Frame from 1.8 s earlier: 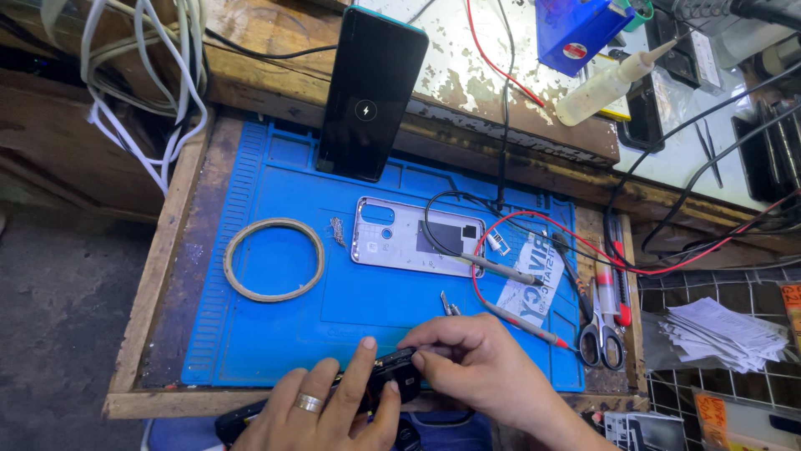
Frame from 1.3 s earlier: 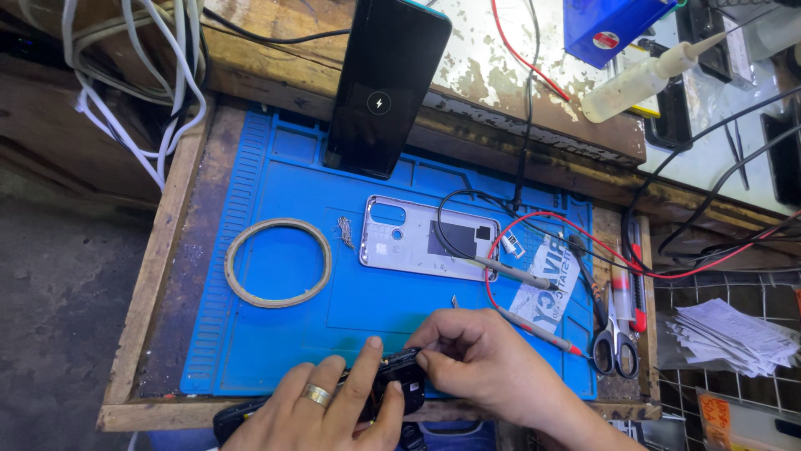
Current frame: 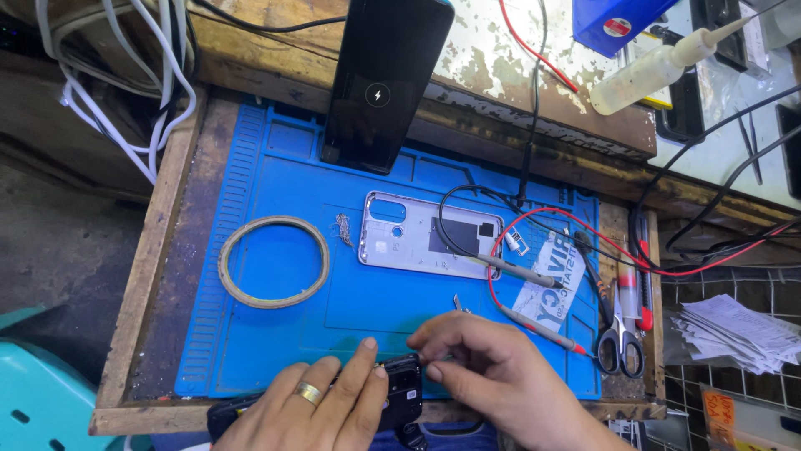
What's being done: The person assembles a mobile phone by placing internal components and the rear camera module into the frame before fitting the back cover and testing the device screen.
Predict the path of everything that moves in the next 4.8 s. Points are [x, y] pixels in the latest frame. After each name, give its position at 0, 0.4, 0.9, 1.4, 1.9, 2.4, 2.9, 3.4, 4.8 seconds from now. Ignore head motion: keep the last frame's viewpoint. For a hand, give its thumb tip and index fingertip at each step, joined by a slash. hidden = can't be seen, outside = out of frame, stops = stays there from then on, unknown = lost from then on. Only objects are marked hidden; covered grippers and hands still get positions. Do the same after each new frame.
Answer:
black smartphone with open back: [328, 405] [334, 401] [346, 396] [354, 405] [356, 405] [340, 399] [339, 396] [351, 397] [386, 404]
dark rear camera cover module: [400, 387] [397, 390] [393, 379] [395, 385] [398, 385] [392, 387] [394, 382] [396, 383] [409, 402]
left hand: [356, 407]/[368, 369] [356, 407]/[368, 364] [355, 433]/[365, 342] [363, 441]/[385, 339] [362, 440]/[388, 339] [360, 427]/[387, 365] [363, 392]/[389, 366] [383, 378]/[359, 351] [391, 409]/[382, 398]
right hand: [435, 372]/[422, 359] [419, 413]/[416, 359] [422, 425]/[404, 362] [425, 425]/[406, 367] [427, 426]/[406, 367] [419, 425]/[416, 378] [423, 408]/[418, 384] [442, 402]/[413, 393] [424, 397]/[424, 386]

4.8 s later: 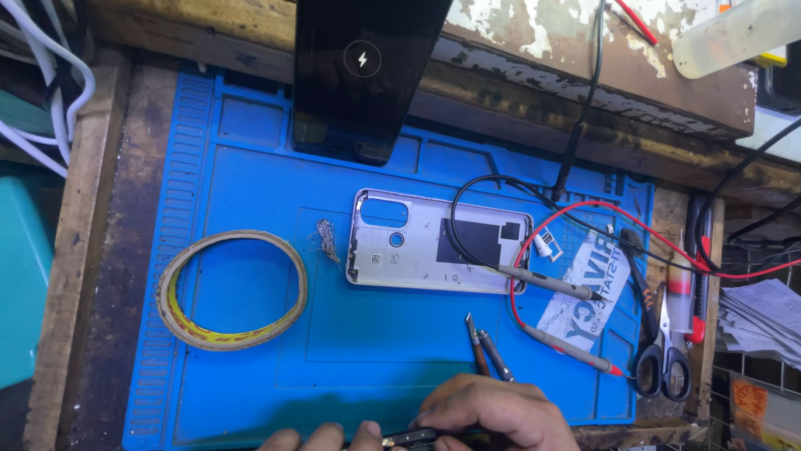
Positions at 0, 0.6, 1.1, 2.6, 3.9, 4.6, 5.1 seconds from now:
black smartphone with open back: [388, 442] [386, 438] [364, 438] [342, 431] [368, 413] [364, 418] [362, 422]
dark rear camera cover module: [416, 441] [411, 439] [426, 437] outside hidden hidden hidden
left hand: [395, 439]/[384, 430] [390, 430]/[384, 422] [379, 417]/[395, 395] outside/[387, 364] [380, 405]/[392, 386] [388, 420]/[386, 388] [360, 426]/[392, 395]
right hand: [434, 443]/[434, 427] [441, 444]/[436, 420] [432, 425]/[427, 404] [433, 447]/[425, 400] [427, 381]/[417, 376] [427, 378]/[421, 373] [443, 396]/[425, 385]

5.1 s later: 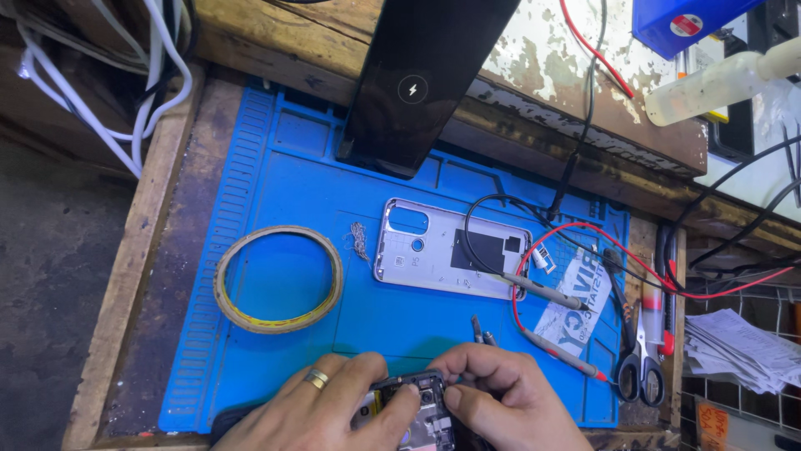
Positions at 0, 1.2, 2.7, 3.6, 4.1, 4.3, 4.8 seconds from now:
black smartphone with open back: [376, 416] [381, 407] [250, 443] outside stops
left hand: [374, 419]/[406, 388] [391, 436]/[378, 350] [192, 440]/[189, 400] [201, 440]/[190, 410] [192, 444]/[193, 413] [198, 438]/[192, 407] [198, 435]/[187, 408]
right hand: [450, 393]/[432, 384] [458, 410]/[458, 347] [216, 416]/[222, 331] [216, 440]/[235, 366] [208, 433]/[229, 367] stops

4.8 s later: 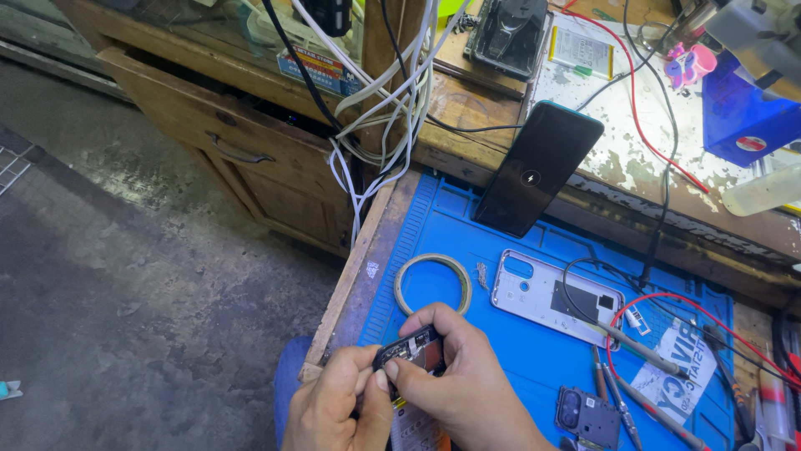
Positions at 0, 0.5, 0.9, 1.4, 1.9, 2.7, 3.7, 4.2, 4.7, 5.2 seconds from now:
black smartphone with open back: [414, 396] [416, 393] [425, 386] [452, 383] [437, 390] [398, 381] [407, 406] [413, 411] [421, 415] [430, 416]
left hand: [378, 377]/[377, 355] [391, 390]/[372, 333] [415, 441]/[404, 381] outside/[421, 343] outside/[420, 346] [332, 381]/[424, 367] unknown
right hand: [391, 369]/[401, 341] [391, 361]/[406, 333] [417, 334]/[417, 307] [498, 344]/[430, 282] [469, 341]/[419, 281] [463, 360]/[465, 323] [454, 382]/[456, 344] [445, 398]/[438, 364] [447, 396]/[426, 363] [443, 361]/[436, 350]

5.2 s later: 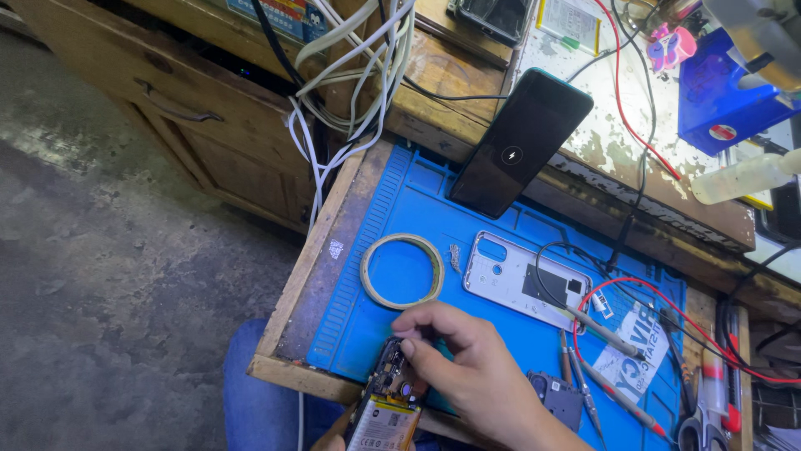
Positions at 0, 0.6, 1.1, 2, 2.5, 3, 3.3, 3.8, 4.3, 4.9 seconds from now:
black smartphone with open back: [389, 403] [391, 408] [391, 409] [374, 410] [378, 414] [384, 420] [385, 422] [387, 426] [387, 420] [378, 418]
left hand: [339, 416]/[408, 393] [336, 416]/[403, 395] [330, 417]/[395, 395] [311, 419]/[374, 393] [327, 423]/[385, 399] [334, 424]/[389, 402] [332, 425]/[386, 402] [330, 426]/[382, 403] [327, 437]/[377, 406] [319, 431]/[385, 395]
right hand: [406, 348]/[397, 337] [404, 357]/[395, 350] [401, 355]/[399, 349] [427, 376]/[416, 352] [437, 399]/[413, 368] [438, 413]/[408, 366] [438, 421]/[407, 370] [437, 417]/[401, 377] [435, 405]/[401, 366] [439, 405]/[413, 359]

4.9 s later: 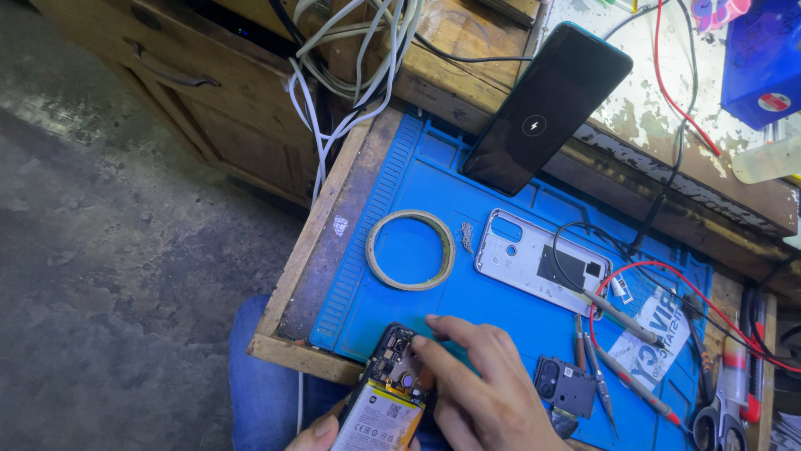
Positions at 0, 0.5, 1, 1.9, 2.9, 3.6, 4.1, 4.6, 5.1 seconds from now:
black smartphone with open back: [384, 398] [384, 394] [379, 392] [329, 360] [359, 299] [388, 430] outside outside outside
left hand: [324, 411]/[392, 375] [317, 410]/[387, 379] [312, 408]/[391, 378] [357, 424]/[308, 316] [346, 433]/[276, 318] outside/[392, 422] outside/[392, 450] outside/[386, 446] outside
right hand: [449, 390]/[423, 342] [483, 399]/[471, 360] [464, 439]/[437, 394] [381, 434]/[369, 424] [408, 377]/[396, 337] outside/[461, 386] outside outside outside

